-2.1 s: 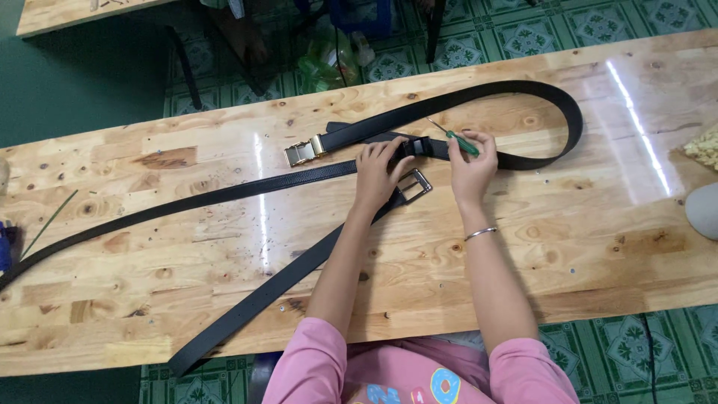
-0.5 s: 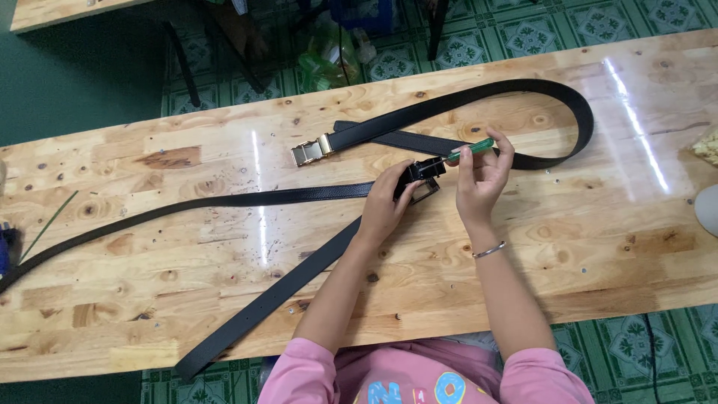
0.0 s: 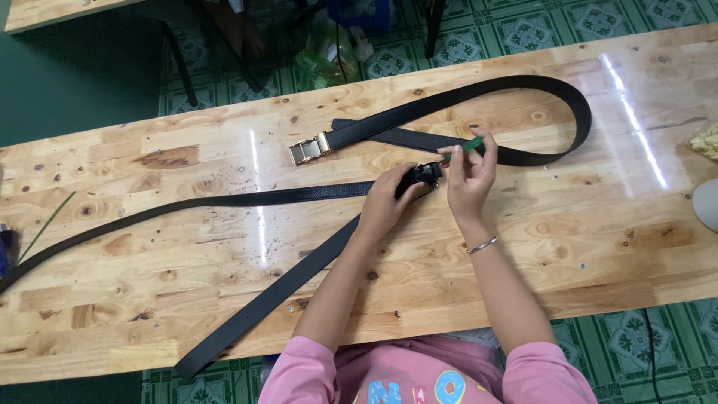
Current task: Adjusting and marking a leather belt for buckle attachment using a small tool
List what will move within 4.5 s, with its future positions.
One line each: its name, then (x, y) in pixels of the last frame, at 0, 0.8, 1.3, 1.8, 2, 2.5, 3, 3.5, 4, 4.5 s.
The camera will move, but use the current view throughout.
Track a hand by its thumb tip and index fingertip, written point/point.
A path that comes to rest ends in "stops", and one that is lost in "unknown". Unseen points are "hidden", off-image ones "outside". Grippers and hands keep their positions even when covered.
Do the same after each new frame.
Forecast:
green-handled screwdriver: (462, 150) (457, 155) (426, 166) (394, 178) (447, 150) (479, 143) (474, 145) (488, 140) (482, 142) (465, 153)
left hand: (422, 184)/(418, 162) (422, 183)/(418, 162) (423, 185)/(419, 165) (409, 191)/(409, 182) (424, 188)/(421, 167) (423, 186)/(425, 163) (422, 187)/(424, 170) (423, 188)/(424, 179) (425, 188)/(423, 181) (423, 188)/(425, 169)
right hand: (459, 147)/(474, 130) (449, 152)/(467, 138) (434, 164)/(421, 149) (400, 182)/(397, 173) (447, 158)/(438, 141) (479, 140)/(486, 135) (476, 140)/(479, 134) (488, 138)/(486, 131) (486, 138)/(471, 130) (462, 159)/(459, 150)

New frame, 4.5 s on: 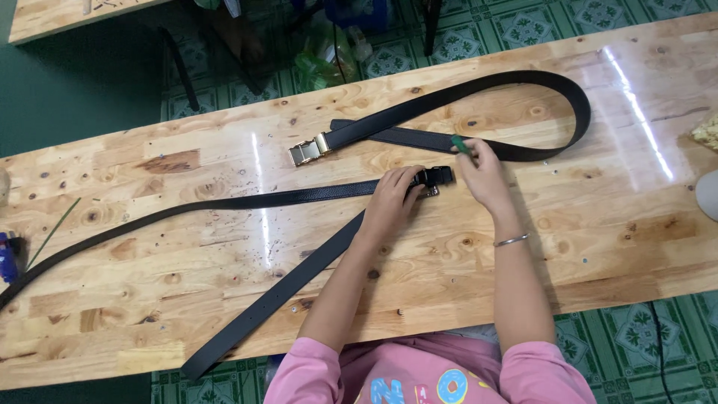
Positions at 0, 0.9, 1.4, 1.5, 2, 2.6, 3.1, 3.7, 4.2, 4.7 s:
green-handled screwdriver: (463, 149) (454, 166) (456, 166) (456, 166) (457, 165) (456, 165) (458, 165) (456, 162) (451, 158) (475, 136)
right hand: (460, 156)/(457, 147) (439, 187)/(438, 152) (442, 188)/(440, 153) (442, 189)/(439, 153) (440, 189)/(438, 153) (442, 189)/(441, 155) (446, 183)/(444, 150) (442, 177)/(443, 150) (440, 168)/(440, 147) (470, 138)/(471, 130)

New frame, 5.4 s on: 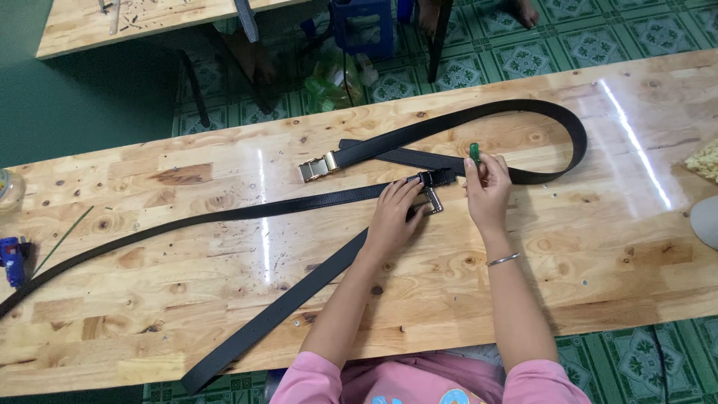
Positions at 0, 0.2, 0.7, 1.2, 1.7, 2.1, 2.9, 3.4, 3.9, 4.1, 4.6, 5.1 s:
green-handled screwdriver: (475, 156) (477, 155) (480, 159) (468, 161) (466, 161) (473, 160) (478, 162) (457, 168) (446, 178) stops
left hand: (425, 208)/(423, 185) (425, 207)/(424, 185) (424, 208)/(423, 185) (425, 208)/(423, 185) (424, 208)/(423, 185) (424, 209)/(423, 185) (422, 208)/(423, 186) (427, 213)/(424, 185) (435, 221)/(424, 185) (434, 219)/(423, 184) (428, 221)/(414, 195) (419, 223)/(410, 194)
right hand: (471, 160)/(469, 151) (474, 159)/(473, 149) (478, 160)/(475, 153) (464, 161)/(464, 154) (461, 163)/(459, 157) (467, 160)/(464, 154) (472, 163)/(469, 157) (450, 170)/(443, 166) (436, 178)/(435, 176) stops

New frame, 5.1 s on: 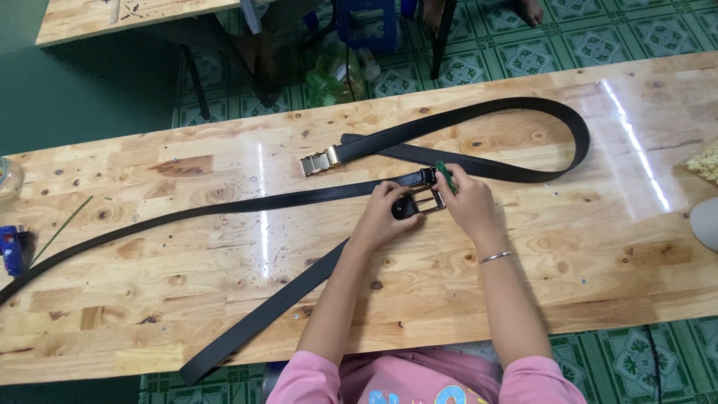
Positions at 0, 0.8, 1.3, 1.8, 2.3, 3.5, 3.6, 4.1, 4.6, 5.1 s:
green-handled screwdriver: (447, 176) (447, 175) (447, 175) (472, 163) (461, 167) (448, 173) (449, 173) (450, 173) (443, 177) (442, 177)
left hand: (419, 219)/(411, 190) (423, 217)/(420, 202) (424, 218)/(422, 204) (425, 216)/(421, 203) (425, 216)/(421, 201) (422, 219)/(413, 181) (419, 224)/(410, 186) (404, 220)/(399, 200) stops
right hand: (438, 176)/(439, 174) (437, 176)/(438, 172) (439, 176)/(439, 173) (468, 159)/(463, 161) (454, 163)/(453, 168) (442, 171)/(447, 170) (441, 170)/(447, 171) (441, 171)/(447, 169) (435, 175)/(442, 172) (434, 175)/(436, 175)

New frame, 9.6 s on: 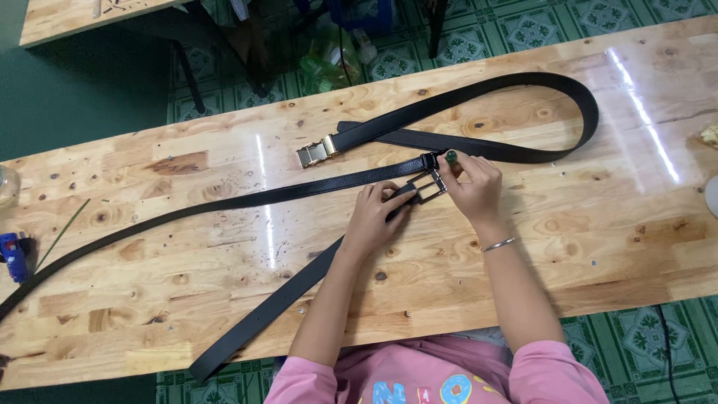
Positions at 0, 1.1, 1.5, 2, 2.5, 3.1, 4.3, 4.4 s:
green-handled screwdriver: (450, 159) (448, 161) (448, 161) (455, 159) (449, 161) (444, 164) (426, 176) (422, 177)
left hand: (409, 209)/(414, 193) (408, 209)/(413, 195) (409, 208)/(414, 195) (410, 208)/(414, 194) (409, 208)/(414, 195) (409, 208)/(414, 194) (408, 209)/(388, 167) (409, 209)/(391, 169)
right hand: (441, 157)/(445, 158) (442, 159)/(444, 160) (442, 159)/(444, 160) (446, 156)/(449, 158) (443, 159)/(444, 160) (438, 161)/(439, 163) (415, 173)/(415, 176) (411, 176)/(412, 178)

